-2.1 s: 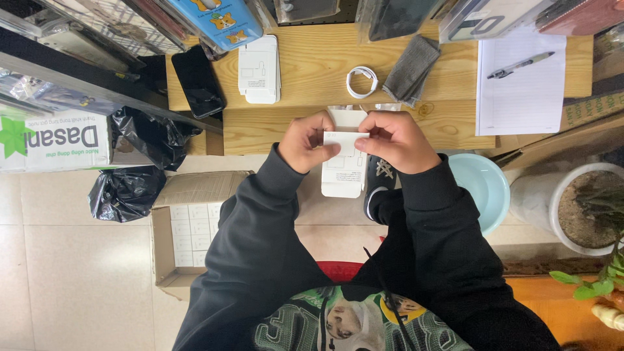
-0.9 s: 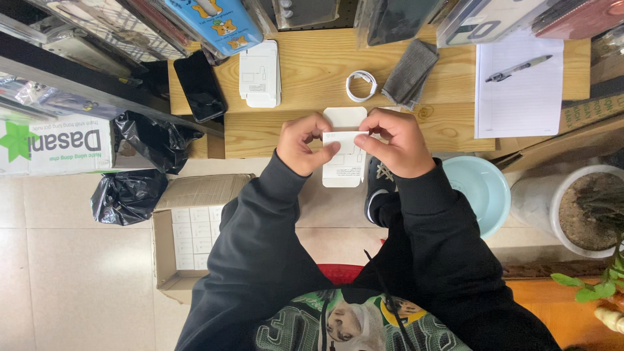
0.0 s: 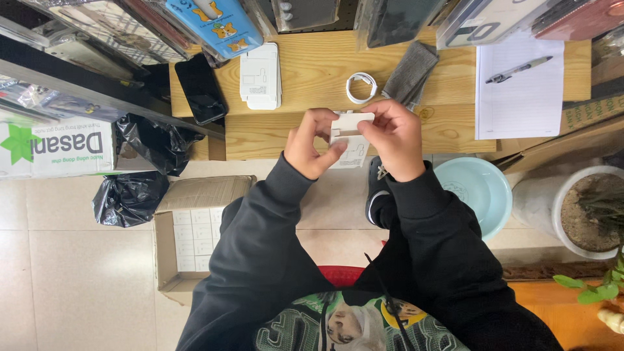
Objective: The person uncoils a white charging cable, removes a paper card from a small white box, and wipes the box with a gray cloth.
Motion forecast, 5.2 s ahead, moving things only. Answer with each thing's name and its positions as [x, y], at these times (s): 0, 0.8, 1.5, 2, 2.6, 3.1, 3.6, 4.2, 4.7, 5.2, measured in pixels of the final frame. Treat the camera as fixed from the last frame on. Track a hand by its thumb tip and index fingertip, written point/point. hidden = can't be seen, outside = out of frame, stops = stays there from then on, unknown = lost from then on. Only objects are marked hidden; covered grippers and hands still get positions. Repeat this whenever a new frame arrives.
small white cardboard box: [349, 142] [343, 148] [342, 154] [340, 153] [343, 144] [342, 143] [342, 143] [340, 136] [342, 137] [348, 140]
left hand: [343, 141]/[335, 119] [336, 128]/[334, 124] [341, 125]/[337, 124] [342, 126]/[338, 122] [340, 127]/[336, 118] [341, 125]/[335, 117] [340, 126]/[335, 117] [340, 123]/[330, 108] [342, 124]/[338, 116] [350, 133]/[341, 114]
right hand: [360, 124]/[365, 111] [346, 129]/[350, 123] [347, 130]/[349, 126] [346, 127]/[346, 122] [347, 130]/[348, 122] [344, 127]/[347, 118] [345, 127]/[347, 119] [345, 129]/[351, 114] [346, 128]/[353, 116] [359, 117]/[360, 110]

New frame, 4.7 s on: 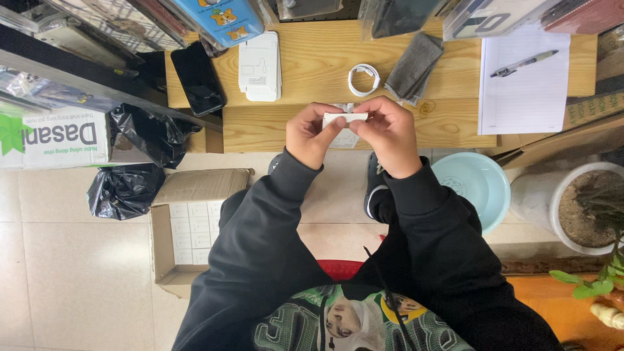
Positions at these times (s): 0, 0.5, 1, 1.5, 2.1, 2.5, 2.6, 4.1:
small white cardboard box: [344, 131] [350, 134] [341, 130] [344, 146] [340, 143] [343, 142] [343, 144] [346, 125]
left hand: [345, 117]/[341, 109] [352, 127]/[343, 108] [341, 117]/[320, 93] [341, 127]/[323, 123] [340, 126]/[323, 110] [341, 127]/[334, 112] [343, 129]/[335, 114] [358, 154]/[349, 113]
right hand: [349, 122]/[355, 109] [362, 110]/[363, 104] [358, 118]/[374, 93] [358, 127]/[377, 107] [352, 133]/[358, 110] [356, 130]/[360, 111] [355, 131]/[358, 115] [341, 149]/[355, 107]

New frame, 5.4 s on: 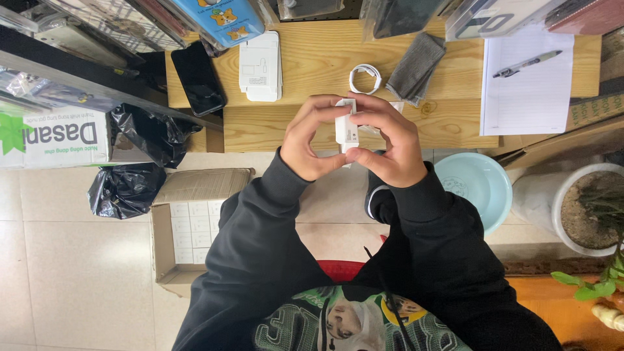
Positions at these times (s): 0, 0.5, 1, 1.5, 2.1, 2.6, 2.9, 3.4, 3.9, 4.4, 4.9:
small white cardboard box: [347, 128] [346, 126] [348, 129] [349, 127] [350, 127] [350, 128] [349, 127] [346, 121] [347, 121] [345, 127] [350, 145]
left hand: [358, 153]/[348, 110] [357, 154]/[345, 108] [358, 157]/[348, 112] [359, 153]/[347, 110] [360, 152]/[349, 112] [355, 153]/[352, 111] [354, 153]/[350, 111] [354, 147]/[345, 106] [354, 146]/[342, 98] [344, 123]/[332, 93] [348, 138]/[340, 113]
right hand: [345, 151]/[351, 118] [345, 152]/[349, 136] [348, 158]/[354, 120] [347, 155]/[353, 108] [346, 153]/[352, 120] [344, 151]/[353, 121] [343, 152]/[351, 121] [343, 146]/[349, 129] [342, 150]/[360, 89] [364, 112]/[363, 100] [361, 130]/[358, 117]

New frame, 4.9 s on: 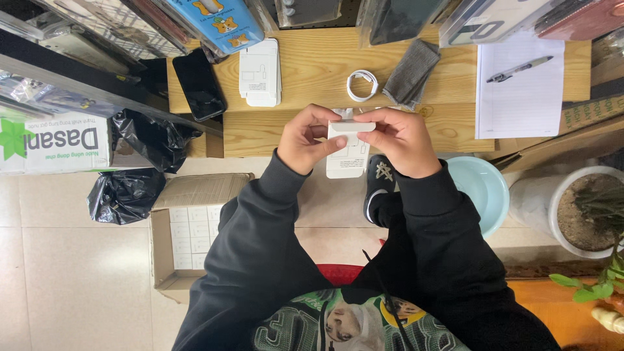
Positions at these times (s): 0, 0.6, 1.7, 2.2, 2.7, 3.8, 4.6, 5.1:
left hand: [346, 141]/[338, 117] [343, 137]/[334, 112] [343, 137]/[337, 119] [348, 140]/[340, 105] [353, 145]/[347, 118] [343, 136]/[337, 120] [342, 131]/[335, 117] [341, 128]/[334, 115]
right hand: [358, 133]/[356, 120] [357, 132]/[352, 116] [356, 136]/[352, 120] [361, 117]/[355, 111] [359, 120]/[359, 111] [355, 136]/[352, 122] [356, 131]/[356, 116] [354, 130]/[354, 114]

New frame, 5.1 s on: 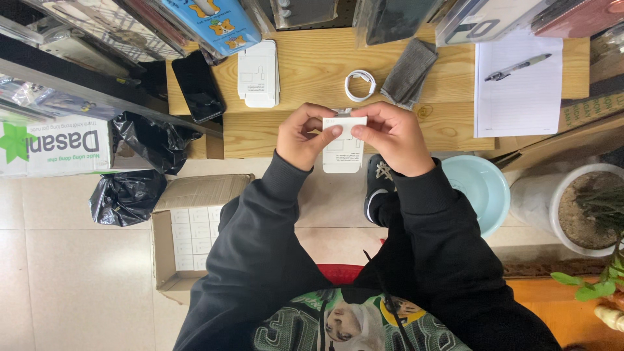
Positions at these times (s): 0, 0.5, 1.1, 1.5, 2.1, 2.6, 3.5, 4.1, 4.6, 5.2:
small white cardboard box: [343, 144] [345, 142] [344, 125] [341, 114] [349, 109] [345, 123] [347, 138] [348, 143] stops
left hand: [339, 128]/[333, 115] [336, 123]/[332, 115] [328, 117]/[320, 108] [321, 112]/[309, 85] [344, 128]/[321, 94] [341, 137]/[333, 107] [344, 150]/[333, 129] [344, 154]/[331, 138] stops
right hand: [352, 129]/[352, 113] [356, 123]/[355, 111] [352, 123]/[356, 100] [361, 118]/[366, 90] [367, 113]/[389, 85] [362, 117]/[361, 106] [360, 128]/[359, 126] [362, 133]/[362, 135] [362, 137]/[361, 138] [361, 139]/[358, 138]

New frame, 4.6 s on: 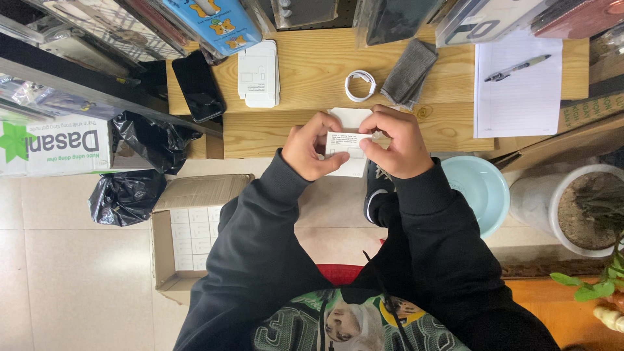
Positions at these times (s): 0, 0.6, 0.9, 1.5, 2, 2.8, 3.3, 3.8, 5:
left hand: [346, 156]/[335, 134] [343, 155]/[332, 137] [342, 150]/[331, 132] [343, 144]/[332, 125] [343, 144]/[334, 125] [339, 127]/[338, 118] [334, 123]/[339, 119] [338, 123]/[337, 118] [336, 123]/[332, 118]
right hand: [362, 137]/[361, 138] [361, 139]/[358, 138] [387, 99]/[383, 112] [350, 134]/[353, 122] [351, 131]/[355, 124] [353, 122]/[360, 114] [347, 126]/[349, 124] [348, 125]/[347, 120] [347, 124]/[345, 116]

